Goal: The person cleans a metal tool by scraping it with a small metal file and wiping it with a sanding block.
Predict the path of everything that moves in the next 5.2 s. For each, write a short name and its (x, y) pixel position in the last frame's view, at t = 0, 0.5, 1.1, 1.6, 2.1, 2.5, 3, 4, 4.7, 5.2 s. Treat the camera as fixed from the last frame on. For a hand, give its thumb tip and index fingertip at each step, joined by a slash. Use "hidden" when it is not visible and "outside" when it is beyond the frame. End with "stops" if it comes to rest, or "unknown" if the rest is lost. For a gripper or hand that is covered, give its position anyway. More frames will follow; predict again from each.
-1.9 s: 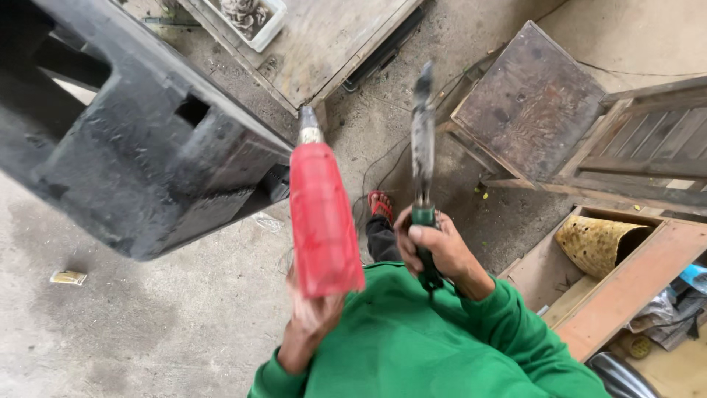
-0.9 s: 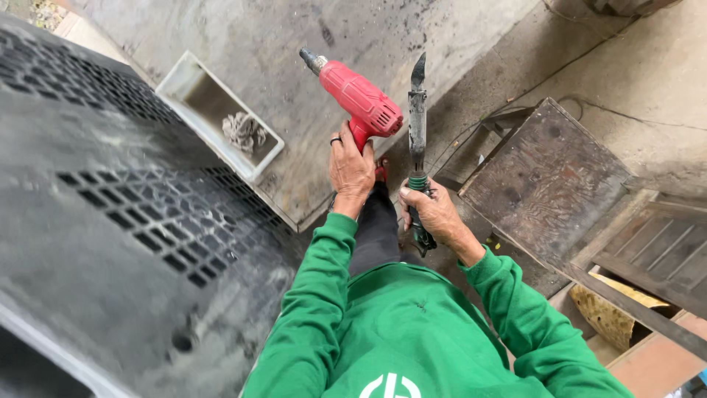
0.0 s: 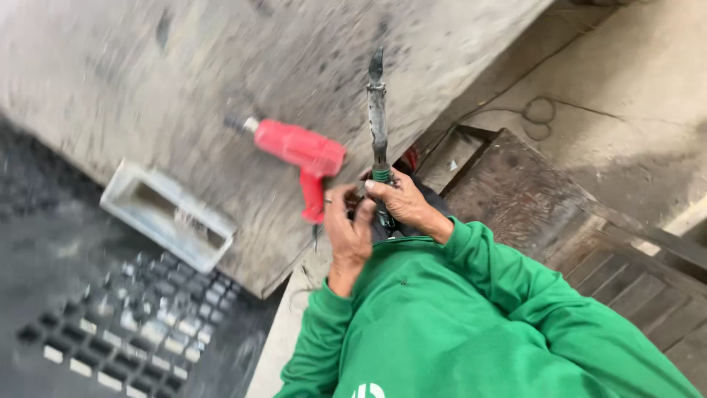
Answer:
green-handled soldering iron: (379, 144) outside outside outside outside outside outside outside outside outside
left hand: (372, 201)/(355, 187) (515, 86)/(518, 38) outside outside outside outside outside outside outside outside
right hand: (366, 182)/(363, 177) (497, 54)/(475, 29) outside outside outside outside outside outside outside outside

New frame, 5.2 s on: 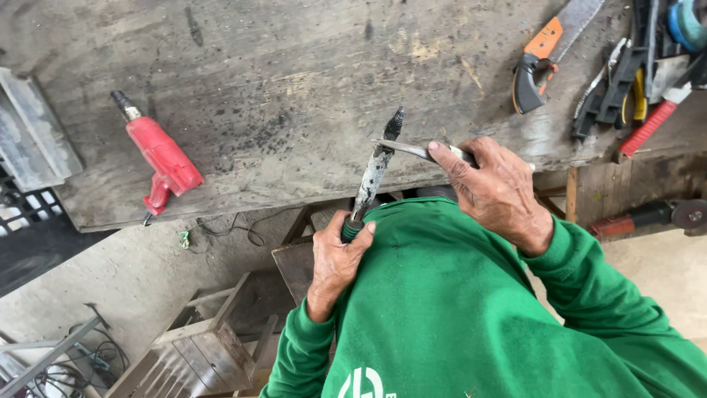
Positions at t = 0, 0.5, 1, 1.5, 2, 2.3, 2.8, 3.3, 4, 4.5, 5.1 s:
green-handled soldering iron: (366, 196) (350, 190) (352, 183) (351, 177) stops
small knife-like metal file: (431, 154) (415, 139) (421, 141) (418, 138) (427, 125) (426, 121) (420, 134) (428, 124) (424, 131) (429, 121) (424, 126)
left hand: (373, 225)/(357, 224) (358, 219)/(350, 222) (356, 211)/(346, 217) (355, 205)/(345, 209) (360, 201)/(350, 203) (359, 201)/(349, 208) (359, 200)/(351, 207) (359, 198)/(350, 206) (359, 200)/(351, 207) (359, 204)/(347, 212) (359, 198)/(348, 203)
right hand: (453, 172)/(434, 145) (436, 158)/(412, 132) (434, 152)/(413, 121) (437, 142)/(413, 110) (442, 138)/(416, 101) (433, 135)/(412, 102) (434, 137)/(409, 104) (440, 124)/(421, 93) stops

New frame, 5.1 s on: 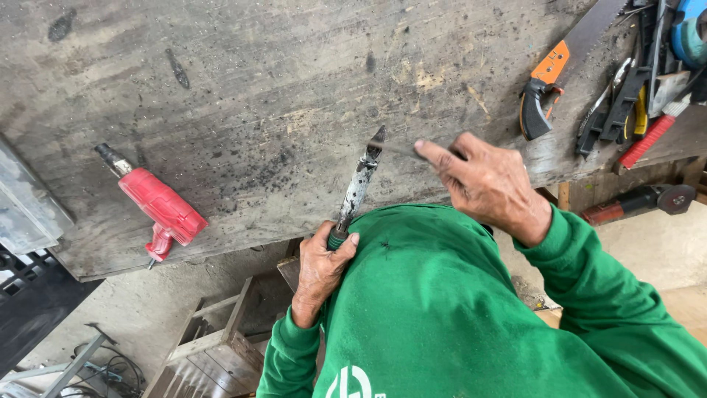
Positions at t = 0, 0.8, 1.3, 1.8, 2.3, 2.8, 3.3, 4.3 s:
green-handled soldering iron: (350, 208) (347, 207) (348, 211) (352, 202) (357, 203) (399, 213) (411, 206) (406, 204)
small knife-like metal file: (420, 154) (424, 147) (425, 160) (414, 163) (483, 149) (503, 192) (464, 204) (462, 211)
left hand: (357, 235)/(344, 237) (355, 235)/(342, 235) (356, 238)/(341, 240) (361, 229)/(346, 228) (359, 235)/(343, 239) (396, 242)/(378, 237) (403, 227)/(386, 218) (403, 225)/(381, 219)
right hand: (442, 166)/(421, 136) (440, 169)/(419, 140) (441, 169)/(420, 143) (429, 182)/(414, 149) (478, 164)/(478, 133) (501, 205)/(510, 179) (464, 214)/(459, 208) (446, 223)/(470, 206)

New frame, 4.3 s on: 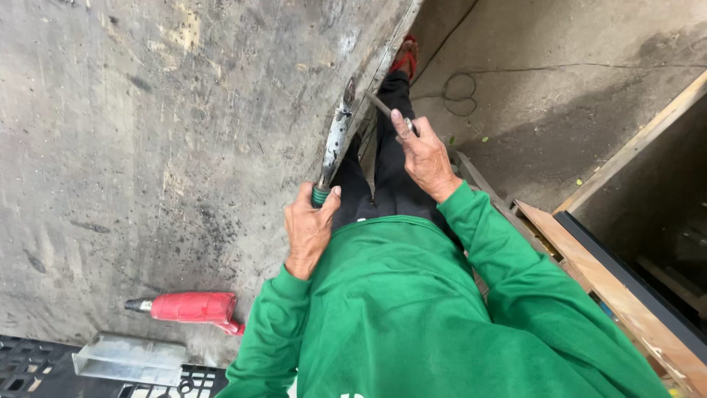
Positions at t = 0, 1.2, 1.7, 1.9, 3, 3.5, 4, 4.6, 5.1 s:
green-handled soldering iron: (328, 168) (323, 191) (317, 192) (318, 193) (311, 196) (314, 195) (314, 200) stops
small knife-like metal file: (400, 119) (409, 137) (401, 136) (403, 126) (396, 152) (402, 154) (390, 157) (404, 142) (419, 114)
left hand: (336, 189)/(321, 198) (325, 214)/(322, 228) (322, 215)/(315, 225) (322, 218)/(315, 225) (311, 210)/(291, 205) (310, 212)/(291, 208) (306, 216)/(289, 209) (308, 214)/(290, 208) (314, 222)/(301, 214)
right hand: (403, 142)/(393, 112) (415, 157)/(406, 130) (413, 155)/(398, 127) (415, 155)/(398, 126) (415, 172)/(390, 147) (417, 171)/(404, 143) (407, 169)/(396, 148) (416, 154)/(405, 130) (428, 131)/(422, 111)

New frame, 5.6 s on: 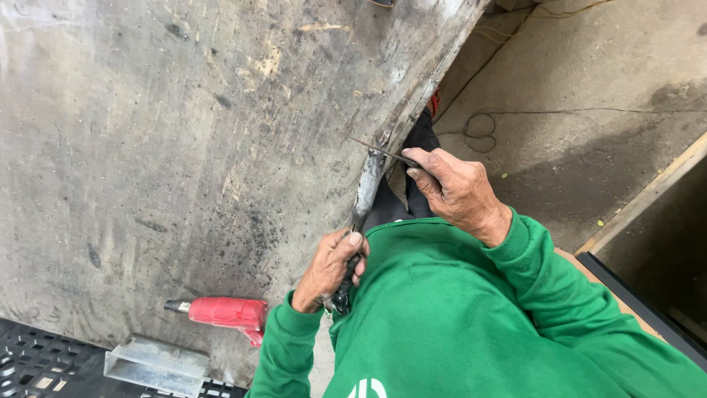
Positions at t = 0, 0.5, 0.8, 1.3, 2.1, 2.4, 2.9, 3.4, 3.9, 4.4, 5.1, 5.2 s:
green-handled soldering iron: (360, 216) (359, 226) (360, 230) (364, 232) (364, 231) (363, 229) (361, 234) (358, 231) (370, 239) stops
small knife-like metal file: (405, 161) (416, 160) (429, 127) (422, 135) (411, 159) (403, 166) (395, 168) (399, 169) (410, 135) (409, 153) (400, 156) (400, 165)
left hand: (357, 234)/(364, 254) (350, 241)/(368, 265) (350, 249)/(371, 276) (352, 248)/(374, 279) (357, 249)/(378, 273) (356, 247)/(377, 271) (349, 248)/(369, 281) (348, 242)/(355, 284) (357, 250)/(362, 294) stops
right hand: (410, 173)/(407, 151) (412, 167)/(409, 149) (431, 142)/(428, 127) (426, 148)/(425, 131) (409, 168)/(408, 150) (405, 176)/(402, 158) (403, 177)/(400, 160) (412, 178)/(393, 156) (423, 145)/(402, 124) (419, 161)/(399, 142) (415, 173)/(395, 154) (414, 171)/(394, 153)

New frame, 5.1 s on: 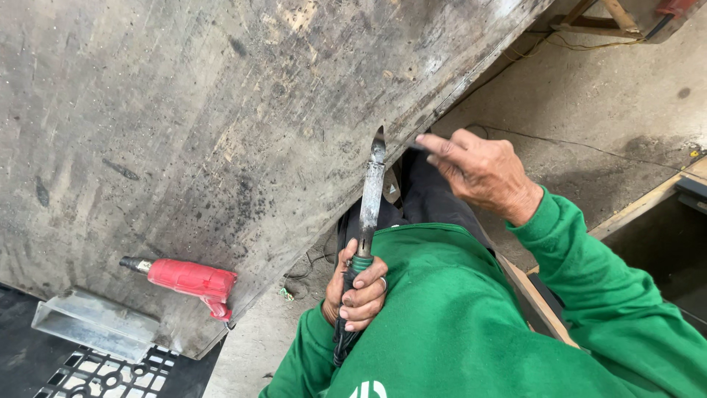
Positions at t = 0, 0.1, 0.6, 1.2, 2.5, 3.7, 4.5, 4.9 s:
green-handled soldering iron: (368, 229) (368, 230) (372, 228) (397, 232) (364, 201) (339, 211) (334, 215) (334, 217)
small knife-like metal file: (422, 147) (420, 156) (433, 148) (428, 128) (448, 142) (401, 156) (405, 154) (400, 164)
left hand: (351, 238)/(355, 282) (352, 240)/(354, 285) (350, 238)/(353, 285) (378, 243)/(391, 289) (383, 234)/(367, 231) (340, 253)/(324, 253) (331, 257)/(316, 255) (331, 258)/(319, 253)
right hand: (432, 167)/(418, 143) (432, 165)/(418, 142) (445, 154)/(430, 132) (446, 148)/(424, 128) (464, 160)/(443, 143) (419, 173)/(396, 149) (421, 177)/(394, 156) (415, 179)/(393, 156)

